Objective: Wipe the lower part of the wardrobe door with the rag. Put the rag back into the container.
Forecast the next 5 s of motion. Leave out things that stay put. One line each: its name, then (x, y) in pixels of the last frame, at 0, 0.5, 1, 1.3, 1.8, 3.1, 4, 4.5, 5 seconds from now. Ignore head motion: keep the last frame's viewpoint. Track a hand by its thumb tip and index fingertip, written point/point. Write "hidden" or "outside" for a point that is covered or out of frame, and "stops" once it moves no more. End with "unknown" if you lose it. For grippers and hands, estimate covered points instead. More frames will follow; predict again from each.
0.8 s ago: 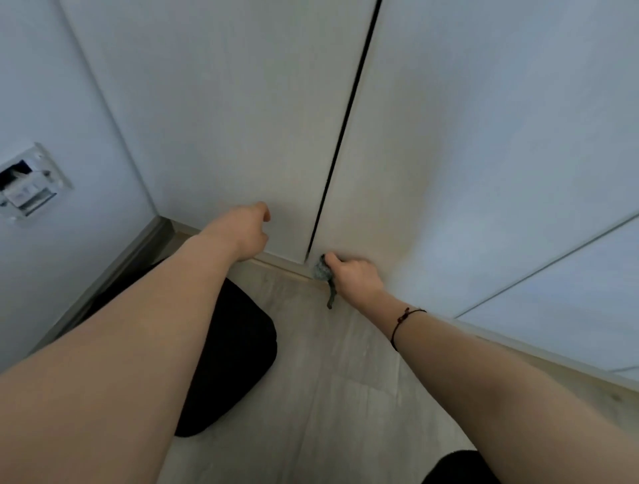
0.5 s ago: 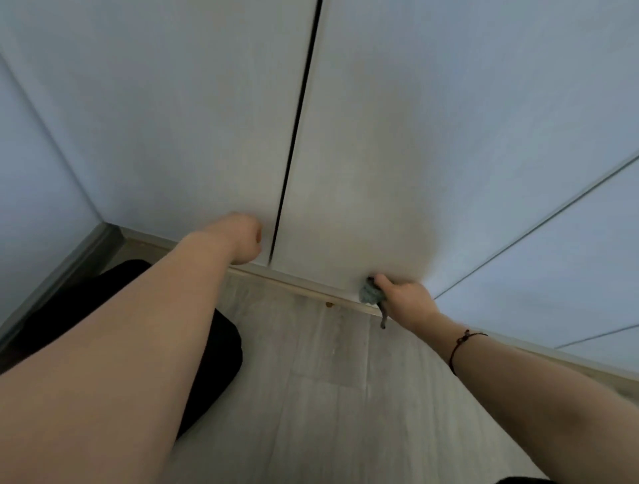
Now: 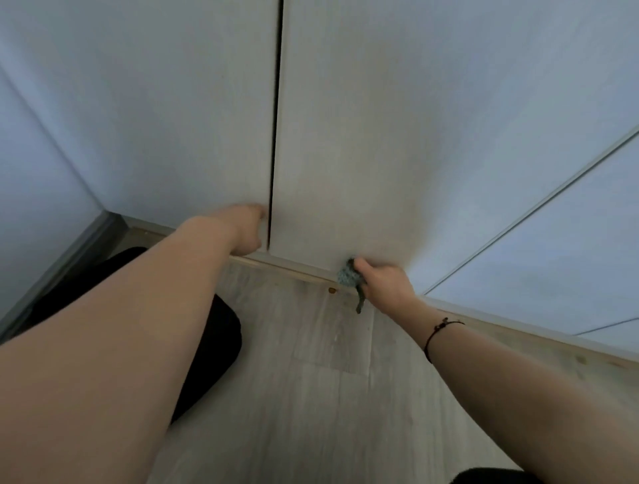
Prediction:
gray-green rag: (350, 276) (318, 280) (376, 295) (365, 236) hidden hidden hidden hidden hidden
left hand: (260, 235)/(261, 211) (244, 242)/(245, 216) (271, 250)/(274, 243) (306, 259)/(296, 263) unknown
right hand: (366, 283)/(360, 263) (333, 282)/(323, 265) (390, 307)/(376, 282) (378, 250)/(376, 230) unknown

